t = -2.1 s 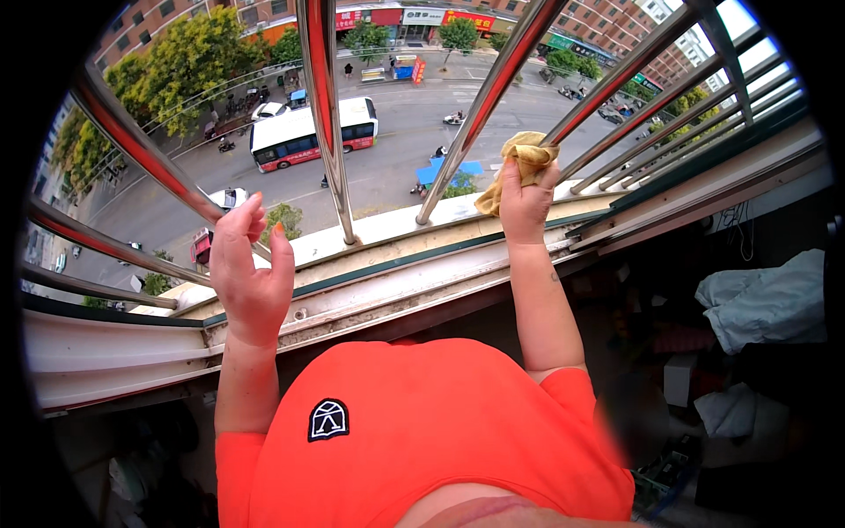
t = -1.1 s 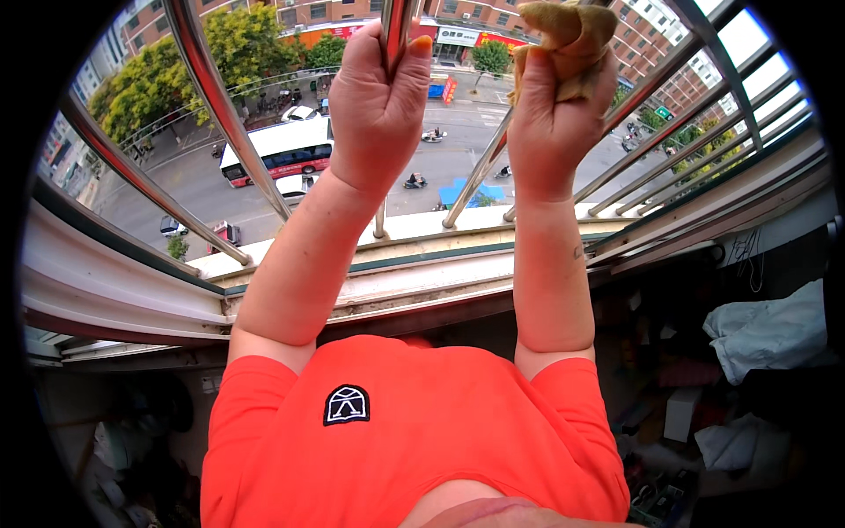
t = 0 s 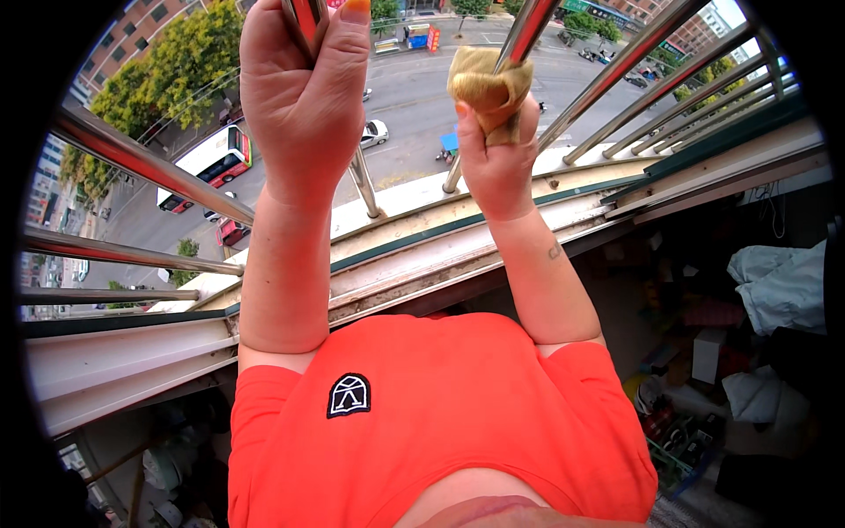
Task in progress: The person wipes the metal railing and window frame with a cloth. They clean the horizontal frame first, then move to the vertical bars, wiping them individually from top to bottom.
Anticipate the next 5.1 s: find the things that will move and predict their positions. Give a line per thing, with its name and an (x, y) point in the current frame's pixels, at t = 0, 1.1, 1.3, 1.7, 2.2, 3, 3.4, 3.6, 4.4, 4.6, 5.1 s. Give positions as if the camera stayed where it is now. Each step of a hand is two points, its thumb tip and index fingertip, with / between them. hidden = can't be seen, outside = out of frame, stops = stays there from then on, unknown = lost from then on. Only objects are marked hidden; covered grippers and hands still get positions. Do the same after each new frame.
tan cleaning cloth: (490, 92) (525, 127) (518, 89) (226, 151) (276, 107) (324, 126) outside (315, 134) (251, 2) (312, 132) (275, 11)
left hand: (340, 6)/outside (425, 73)/outside (516, 161)/(486, 65) (219, 172)/(216, 119) (355, 95)/(261, 85) (359, 128)/(334, 87) outside (349, 136)/(317, 91) unknown
right hand: (457, 110)/(497, 83) (488, 149)/(553, 100) (521, 140)/(568, 67) (487, 135)/(534, 79) (415, 121)/(430, 132) (419, 108)/(435, 121) (455, 30)/(460, 35) (442, 44)/(464, 33) (468, 101)/(440, 99) (466, 101)/(445, 102) (468, 101)/(447, 102)

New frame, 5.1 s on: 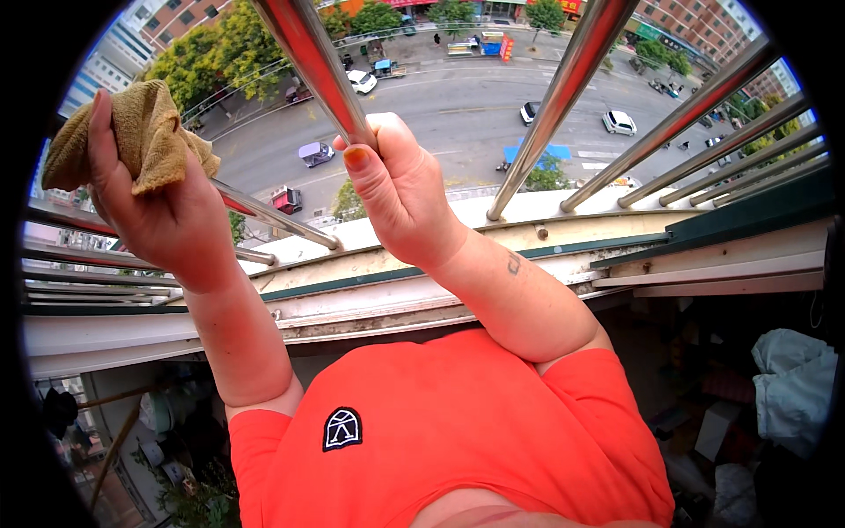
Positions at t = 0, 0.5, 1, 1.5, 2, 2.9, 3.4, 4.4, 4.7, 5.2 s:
tan cleaning cloth: (132, 136) (277, 218) (137, 152) (269, 209) (113, 114) (241, 201) (140, 140) (128, 138) (143, 136) (262, 211)
left hand: (175, 122)/(114, 101) (307, 220)/(287, 190) (177, 122)/(80, 150) (290, 208)/(222, 196) unknown

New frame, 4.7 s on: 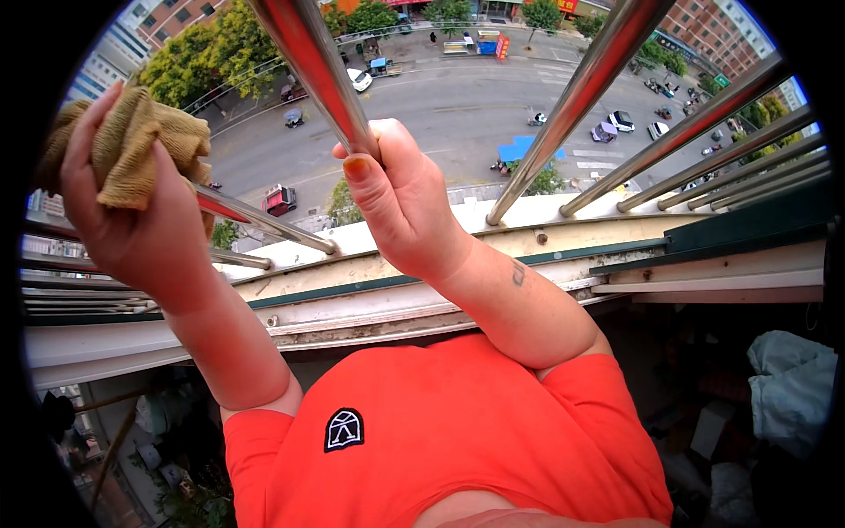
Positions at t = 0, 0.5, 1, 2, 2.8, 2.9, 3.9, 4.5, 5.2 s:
tan cleaning cloth: (132, 145) (258, 218) (140, 167) (280, 233) (181, 181) (204, 191) (118, 147) (262, 217) (108, 145)
left hand: (150, 121)/(112, 99) (302, 214)/(279, 190) (153, 139)/(120, 101) (310, 235)/(297, 197) (209, 161)/(155, 126) (236, 172)/(189, 140) unknown

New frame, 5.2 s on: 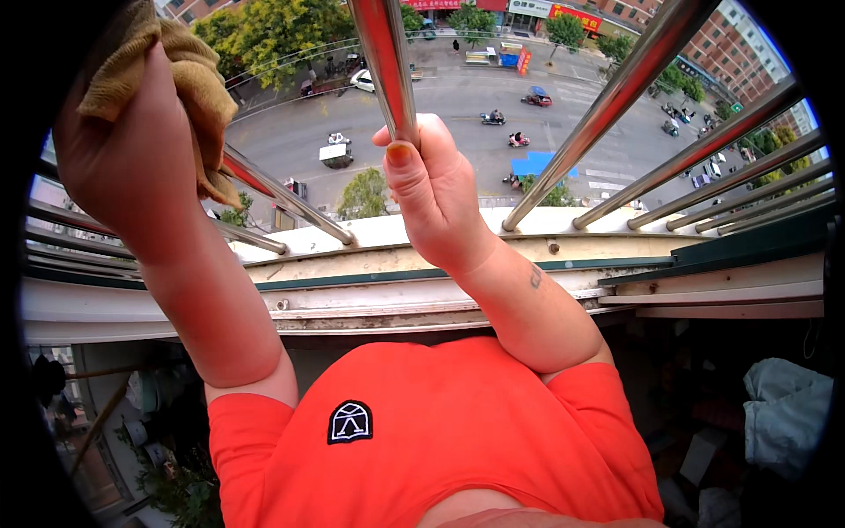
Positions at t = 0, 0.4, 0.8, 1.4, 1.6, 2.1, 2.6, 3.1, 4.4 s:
tan cleaning cloth: (161, 92) (217, 136) (317, 212) (166, 97) (217, 135) (318, 219) (167, 105) (279, 182) (270, 179)

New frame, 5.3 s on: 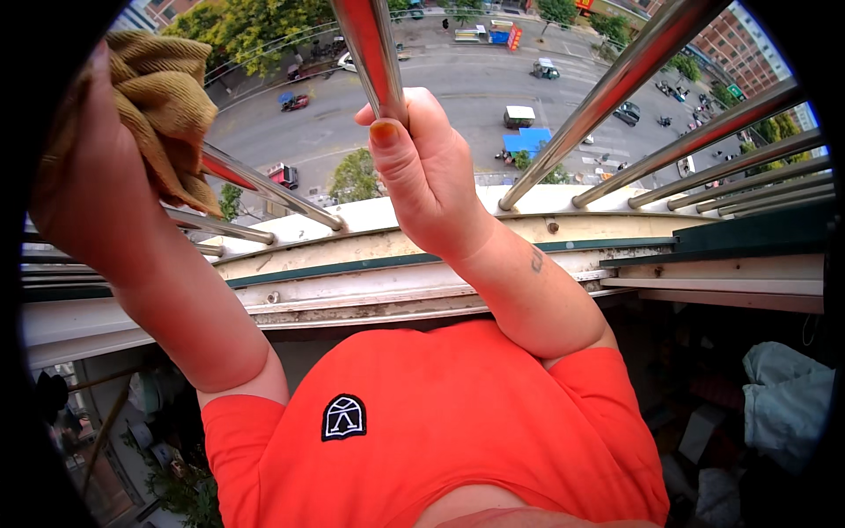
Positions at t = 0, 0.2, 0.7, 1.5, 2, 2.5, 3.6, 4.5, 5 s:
tan cleaning cloth: (220, 163) (214, 159) (264, 193) (238, 177) (224, 169) (136, 120) (138, 122) (139, 113) (271, 191)

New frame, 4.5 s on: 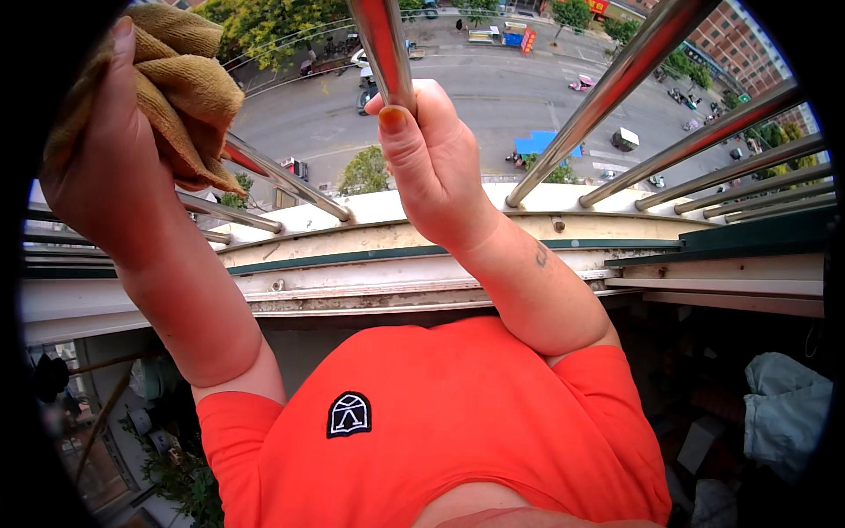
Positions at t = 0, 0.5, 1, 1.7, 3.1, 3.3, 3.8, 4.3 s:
tan cleaning cloth: (158, 92) (284, 175) (161, 100) (215, 129) (159, 95) (245, 147) (180, 113) (184, 107)

